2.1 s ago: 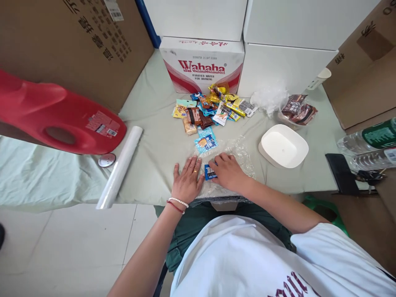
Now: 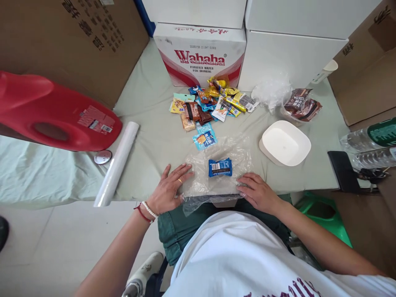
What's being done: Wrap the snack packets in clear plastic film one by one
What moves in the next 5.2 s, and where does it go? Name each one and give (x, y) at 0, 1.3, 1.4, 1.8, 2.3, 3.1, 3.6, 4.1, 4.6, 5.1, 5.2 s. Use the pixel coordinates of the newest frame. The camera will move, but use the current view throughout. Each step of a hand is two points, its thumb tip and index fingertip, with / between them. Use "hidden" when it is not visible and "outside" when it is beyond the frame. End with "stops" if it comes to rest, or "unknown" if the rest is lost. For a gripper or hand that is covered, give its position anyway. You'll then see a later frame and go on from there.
dark blue snack packet: (220, 167) (220, 167) (220, 167) (221, 170) (210, 166) (221, 167) (224, 160) (227, 153) (351, 80) (307, 97) (307, 98)
clear plastic film sheet: (220, 175) (222, 162) (222, 162) (222, 167) (214, 166) (228, 171) (204, 167) (226, 153) (348, 81) (304, 99) (304, 99)
left hand: (185, 193)/(195, 175) (179, 174)/(179, 163) (197, 178)/(204, 168) (208, 170)/(214, 162) (195, 160)/(191, 160) (221, 179)/(227, 169) (210, 189)/(215, 182) (193, 173)/(194, 169) stops
right hand: (244, 193)/(235, 192) (212, 142)/(216, 146) (211, 141)/(218, 147) (209, 157)/(211, 161) (215, 175)/(206, 174) (240, 175)/(239, 173) (206, 163)/(206, 162) (222, 166)/(214, 163) (356, 84)/(353, 74) (310, 104)/(310, 103) (315, 100)/(314, 100)

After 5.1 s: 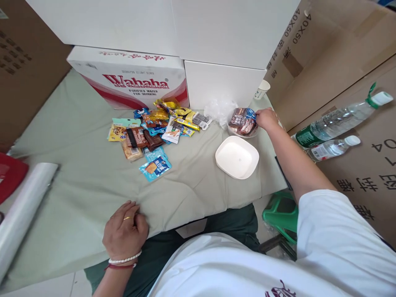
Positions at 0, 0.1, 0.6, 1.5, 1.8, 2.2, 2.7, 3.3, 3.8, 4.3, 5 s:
clear plastic film sheet: hidden hidden hidden (221, 115) (218, 114) (208, 162) (177, 205) (174, 216) (175, 212) (175, 213) (186, 204)
left hand: (140, 215)/(143, 208) (140, 215)/(143, 207) (138, 213)/(142, 207) (137, 214)/(142, 208) (137, 215)/(142, 210) (147, 215)/(146, 206) (162, 203)/(162, 202) (149, 207)/(159, 207) (150, 211)/(144, 204) (153, 205)/(147, 199) (188, 212)/(181, 214)
right hand: (255, 118)/(255, 117) (257, 115)/(257, 115) (237, 119)/(246, 117) (218, 134)/(221, 129) (219, 135)/(222, 132) (212, 179)/(219, 179) (200, 208)/(207, 205) (192, 199)/(196, 193) (197, 198)/(202, 196) (192, 226)/(192, 206) (190, 196)/(193, 201)

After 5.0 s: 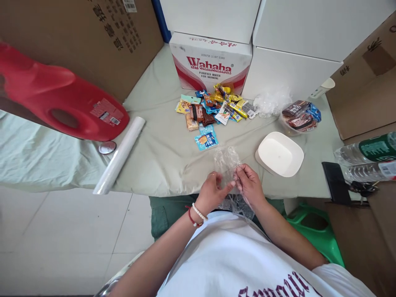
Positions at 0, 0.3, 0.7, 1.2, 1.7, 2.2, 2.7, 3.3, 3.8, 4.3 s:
clear plastic film sheet: (230, 173) (224, 171) (219, 168) (218, 170) (221, 171) stops
dark brown snack packet: (208, 119) (208, 119) (208, 119) (208, 119) (208, 119) (205, 115) (229, 124) (217, 161) (224, 161) (216, 163)
left hand: (230, 181)/(221, 181) (203, 169)/(200, 171) (197, 174)/(206, 170) (206, 169)/(205, 155) (204, 172)/(198, 155) (204, 171)/(198, 155) (204, 171)/(198, 155) (205, 171)/(197, 153) (204, 170)/(198, 154) (200, 168)/(196, 153)
right hand: (237, 166)/(236, 173) (244, 159)/(245, 167) (235, 158)/(235, 164) (227, 166)/(221, 157) (245, 144)/(245, 140) (201, 124)/(208, 117) (235, 134)/(233, 130) (220, 169)/(221, 157) (228, 168)/(223, 157) (219, 170)/(219, 161)

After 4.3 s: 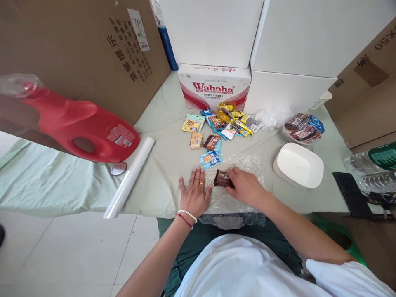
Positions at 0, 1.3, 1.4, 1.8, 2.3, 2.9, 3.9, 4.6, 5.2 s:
clear plastic film sheet: (234, 191) (234, 191) (234, 191) (230, 186) (227, 173) (224, 176) (242, 180) (236, 176) (228, 177)
dark brown snack packet: (225, 179) (228, 182) (230, 182) (230, 182) (230, 182) (232, 180) (232, 182) (232, 178) (226, 178)
left hand: (209, 185)/(204, 170) (200, 183)/(198, 171) (195, 185)/(196, 172) (196, 211)/(205, 192) (182, 168)/(181, 169) (221, 188)/(227, 178) (227, 183)/(227, 182) (231, 194)/(238, 182) (198, 187)/(202, 186)
right hand: (228, 187)/(227, 177) (238, 195)/(234, 188) (243, 212)/(238, 202) (254, 208)/(246, 208) (255, 165)/(254, 163) (224, 163)/(221, 163) (229, 194)/(223, 191) (241, 173)/(241, 172) (209, 194)/(216, 178)

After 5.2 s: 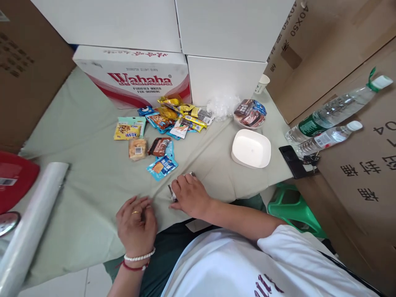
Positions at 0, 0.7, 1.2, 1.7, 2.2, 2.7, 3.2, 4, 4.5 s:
clear plastic film sheet: (180, 186) (231, 134) (248, 112) (246, 107) hidden hidden hidden hidden hidden
dark brown snack packet: (180, 186) (228, 134) (247, 112) (243, 105) (260, 101) (260, 101) (273, 99) (267, 78) (267, 78)
clear plastic tub of wrapped snacks: (249, 116) (249, 116) (249, 116) (249, 116) (256, 114) (263, 114) (262, 116) (265, 115) (269, 95)
left hand: (150, 207)/(155, 203) (159, 202)/(162, 197) (160, 202)/(162, 198) (158, 203)/(161, 199) (158, 203)/(161, 199) (157, 202)/(160, 198) (158, 201)/(160, 198) (157, 203)/(160, 198) (154, 202)/(158, 196)
right hand: (169, 208)/(174, 187) (242, 129)/(239, 123) (260, 99)/(255, 102) (243, 110)/(244, 110) (260, 126)/(257, 126) (272, 124)/(269, 121) (251, 108)/(253, 106) (260, 125)/(261, 128) (266, 105)/(264, 104)

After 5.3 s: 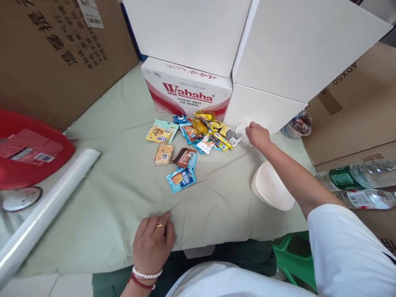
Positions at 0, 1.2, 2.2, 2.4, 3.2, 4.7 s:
clear plastic film sheet: (244, 130) (223, 201) (203, 210) (198, 216) (203, 224) (214, 243)
left hand: (167, 219)/(174, 217) (209, 208)/(202, 201) (197, 214)/(184, 203) (194, 218)/(183, 208) (204, 231)/(192, 201) (203, 224)/(204, 225)
right hand: (248, 133)/(246, 132) (234, 188)/(233, 187) (228, 204)/(225, 183) (217, 219)/(209, 207) (210, 226)/(207, 212) (227, 231)/(224, 223)

